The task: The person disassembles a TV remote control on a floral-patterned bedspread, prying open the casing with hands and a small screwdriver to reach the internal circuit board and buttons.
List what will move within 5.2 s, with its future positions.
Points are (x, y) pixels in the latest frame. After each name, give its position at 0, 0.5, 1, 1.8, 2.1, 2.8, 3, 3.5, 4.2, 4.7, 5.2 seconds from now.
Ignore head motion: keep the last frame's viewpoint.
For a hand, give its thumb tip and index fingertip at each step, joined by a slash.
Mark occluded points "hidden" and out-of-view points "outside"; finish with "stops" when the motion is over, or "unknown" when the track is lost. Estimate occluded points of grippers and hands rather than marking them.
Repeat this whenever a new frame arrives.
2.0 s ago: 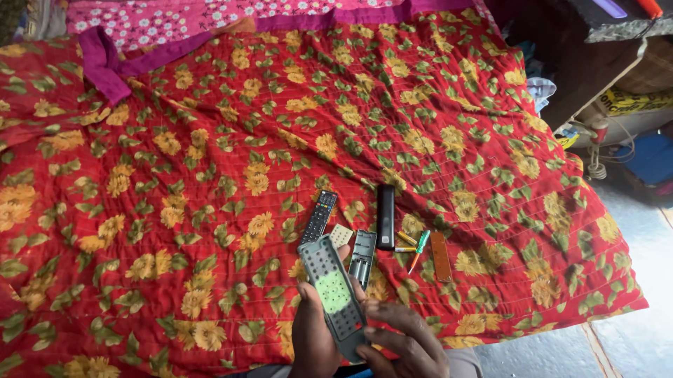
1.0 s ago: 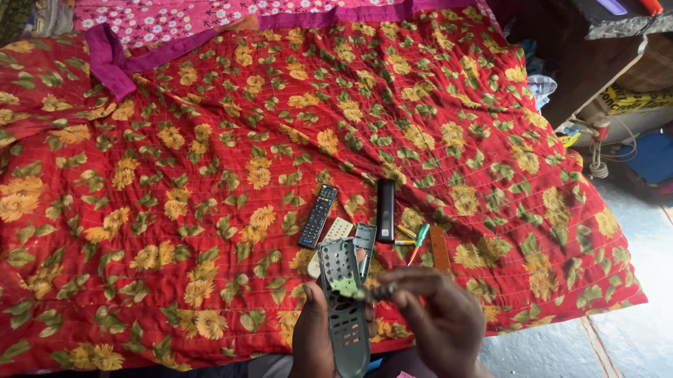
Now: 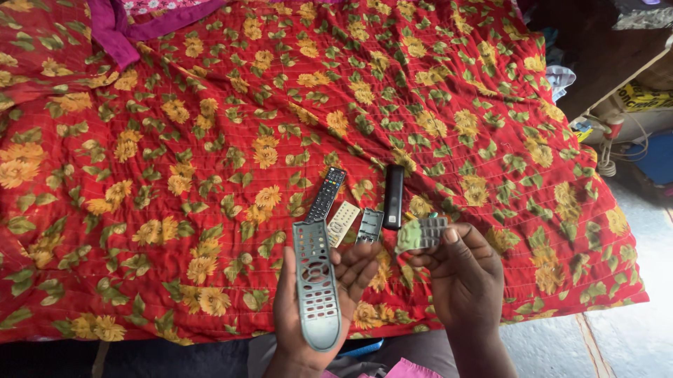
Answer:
gray remote front shell with button holes: (317, 283) (303, 293) (301, 291) (312, 299) (321, 299) (328, 297) (327, 298) (328, 298) (326, 294) (316, 289) (318, 289)
green and gray rubber keypad: (414, 234) (409, 246) (405, 246) (402, 264) stops
left hand: (283, 248)/(336, 259) (267, 253)/(320, 270) (265, 255)/(319, 270) (272, 263)/(333, 279) (281, 267)/(341, 278) (287, 271)/(349, 274) (285, 273)/(347, 276) (286, 274)/(348, 274) (287, 270)/(349, 272) (282, 267)/(340, 267) (284, 268)/(341, 268)
right hand: (458, 235)/(443, 233) (459, 246)/(447, 244) (446, 247)/(432, 246) (364, 307)/(372, 299) (353, 303)/(362, 301) (386, 302)/(382, 305) (379, 312)/(380, 307) (377, 314)/(371, 296) (382, 312)/(382, 316) (438, 280)/(434, 280) (450, 278)/(448, 272)

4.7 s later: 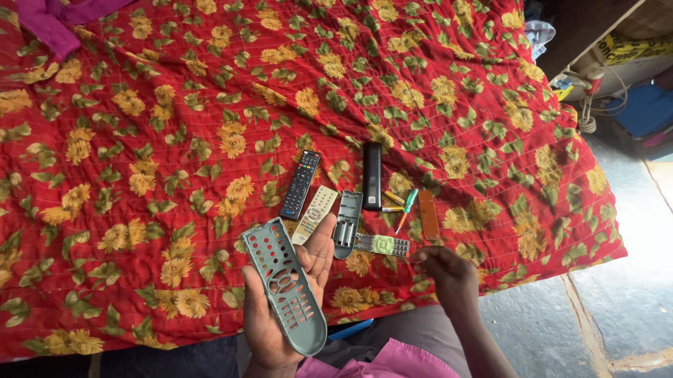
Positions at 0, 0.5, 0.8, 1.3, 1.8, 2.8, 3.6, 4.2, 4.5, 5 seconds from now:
gray remote front shell with button holes: (284, 287) (287, 286) (289, 286) (289, 293) (292, 298) (301, 305) (305, 320) (314, 317) (315, 316) (310, 306)
left hand: (244, 266)/(308, 261) (248, 266)/(311, 261) (249, 267)/(312, 262) (250, 271)/(311, 267) (253, 277)/(317, 270) (261, 284)/(330, 275) (267, 304)/(338, 292) (272, 293)/(340, 290) (275, 289)/(342, 291) (271, 275)/(331, 285)
right hand: (421, 255)/(417, 255) (433, 251)/(432, 246) (432, 248)/(433, 243) (427, 255)/(425, 249) (432, 249)/(429, 241) (373, 310)/(384, 304) (376, 322)/(376, 313) outside/(348, 363) (335, 375)/(332, 362) (379, 344)/(380, 331)

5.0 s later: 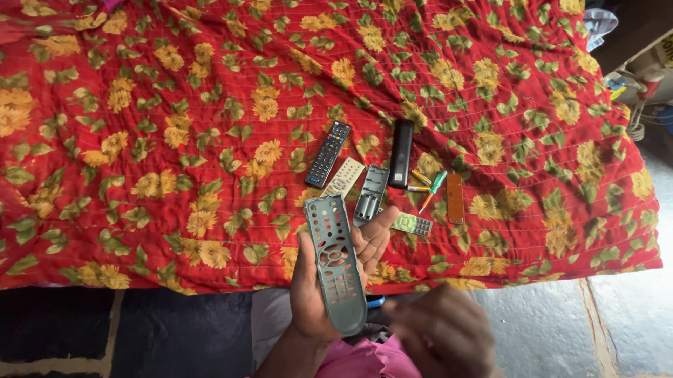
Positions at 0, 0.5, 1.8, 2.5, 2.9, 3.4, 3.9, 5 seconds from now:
left hand: (299, 233)/(358, 246) (304, 240)/(367, 250) (302, 241)/(366, 250) (302, 244)/(369, 255) (302, 244)/(369, 253) stops
right hand: (399, 310)/(402, 296) (357, 346)/(362, 320) (351, 349)/(358, 315) (350, 349)/(353, 313) (345, 351)/(352, 312) (345, 352)/(353, 318) (348, 346)/(353, 311) (351, 345)/(354, 316)

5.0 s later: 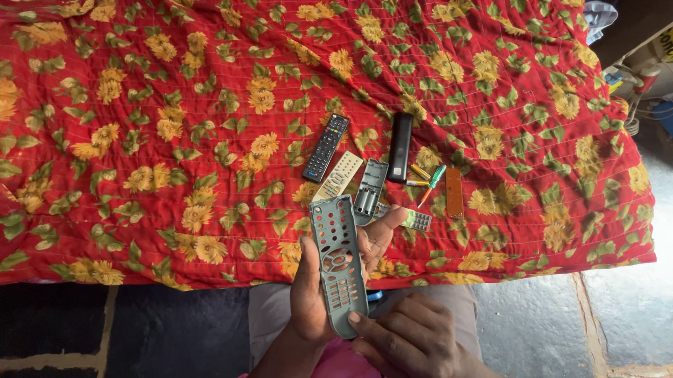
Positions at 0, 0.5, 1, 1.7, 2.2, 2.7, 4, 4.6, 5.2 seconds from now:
gray remote front shell with button holes: (340, 266) (340, 266) (331, 264) (300, 245) (334, 256) (288, 241) (293, 246) (305, 245) (298, 241)
left hand: (302, 237)/(370, 247) (302, 238)/(370, 247) (294, 242)/(362, 243) (264, 243)/(330, 229) (301, 249)/(360, 239) (255, 246)/(321, 222) (249, 236)/(322, 230) (259, 238)/(336, 230) (254, 229)/(328, 218)
right hand: (352, 343)/(356, 315) (349, 342)/(354, 309) (341, 343)/(351, 307) (332, 338)/(341, 273) (355, 293)/(348, 238) (349, 306)/(323, 260) (341, 329)/(307, 296) (342, 321)/(311, 271) (345, 352)/(314, 295)

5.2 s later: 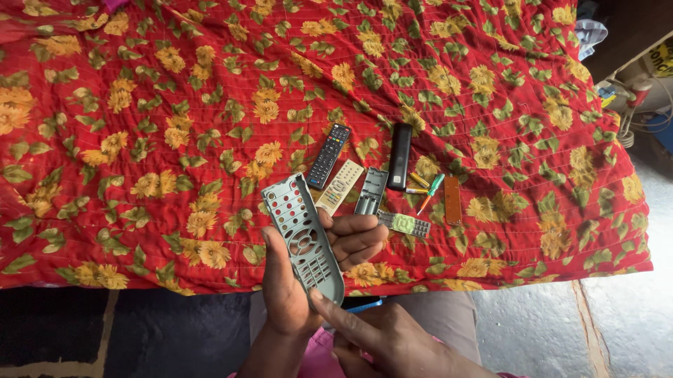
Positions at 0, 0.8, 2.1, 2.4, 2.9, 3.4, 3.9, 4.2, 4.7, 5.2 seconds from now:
gray remote front shell with button holes: (303, 242) (312, 250) (302, 250) (295, 244) (286, 244) (303, 245) (295, 239) (318, 246) (292, 237) (324, 249)
left hand: (261, 230)/(332, 220) (271, 243)/(341, 231) (261, 236)/(330, 230) (247, 232)/(321, 226) (237, 234)/(315, 228) (261, 243)/(335, 232) (255, 235)/(325, 216) (282, 240)/(343, 220) (254, 239)/(324, 211) (286, 239)/(353, 224)
right hand: (346, 353)/(317, 294) (361, 325)/(342, 301) (357, 328)/(330, 306) (346, 337)/(305, 309) (339, 343)/(311, 306) (336, 341)/(307, 281) (347, 319)/(312, 276) (352, 295)/(337, 239) (350, 303)/(324, 251) (366, 285)/(338, 224)

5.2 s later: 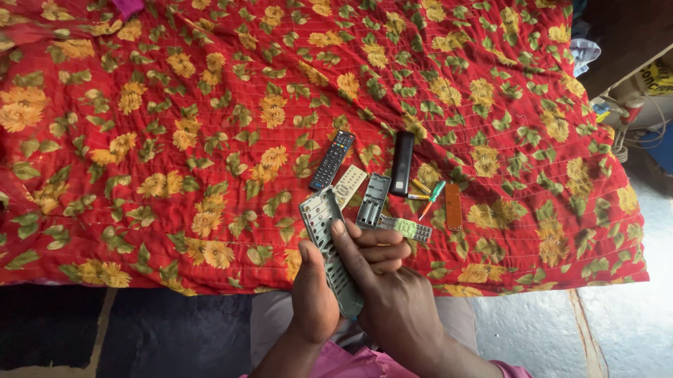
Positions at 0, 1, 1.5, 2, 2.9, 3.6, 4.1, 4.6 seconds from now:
gray remote front shell with button holes: (329, 253) (332, 246) (322, 239) (354, 251) (353, 263) (373, 274) (358, 272) (368, 277)
left hand: (293, 243)/(357, 230) (292, 233)/(354, 225) (281, 220)/(303, 172) (323, 234)/(327, 186) (330, 246)/(327, 202) (357, 260)/(361, 217) (333, 248)/(339, 206) (352, 264)/(351, 216)
right hand: (368, 292)/(341, 231) (359, 307)/(333, 249) (355, 326)/(363, 277) (337, 307)/(346, 237) (357, 252)/(355, 213) (378, 221)/(388, 214) (422, 239)/(429, 247) (392, 227)/(402, 209)

